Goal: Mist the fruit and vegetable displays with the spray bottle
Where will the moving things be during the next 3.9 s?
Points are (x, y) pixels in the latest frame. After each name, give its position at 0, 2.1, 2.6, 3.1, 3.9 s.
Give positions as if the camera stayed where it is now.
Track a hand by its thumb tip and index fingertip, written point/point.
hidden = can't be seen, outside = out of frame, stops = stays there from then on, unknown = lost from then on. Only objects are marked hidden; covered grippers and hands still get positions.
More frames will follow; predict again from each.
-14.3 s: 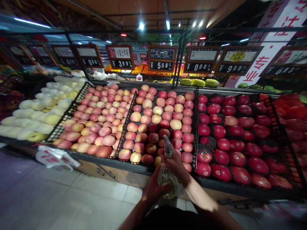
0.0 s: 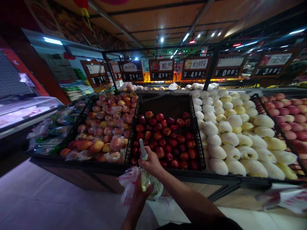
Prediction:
clear spray bottle with yellowish liquid: (149, 179) (185, 171) (126, 188) (88, 201) (57, 202)
left hand: (150, 182)/(143, 170) (193, 187)/(186, 168) (125, 207)/(130, 180) (84, 216)/(99, 190) (54, 211)/(69, 192)

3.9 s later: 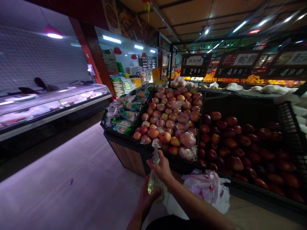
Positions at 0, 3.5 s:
clear spray bottle with yellowish liquid: (156, 180) (148, 113)
left hand: (159, 188)/(154, 172) (150, 115)/(150, 113)
right hand: (148, 161)/(153, 157) (143, 101)/(147, 100)

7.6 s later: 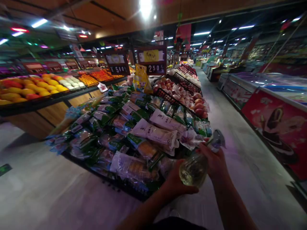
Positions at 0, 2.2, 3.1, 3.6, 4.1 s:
clear spray bottle with yellowish liquid: (196, 167) outside (88, 214) (29, 204) (82, 168)
left hand: (200, 196)/(187, 162) outside outside/(100, 199) (22, 219)/(46, 195) (71, 187)/(93, 163)
right hand: (197, 143)/(203, 141) (155, 205)/(163, 197) (83, 186)/(98, 176) (21, 184)/(33, 175) (82, 146)/(96, 144)

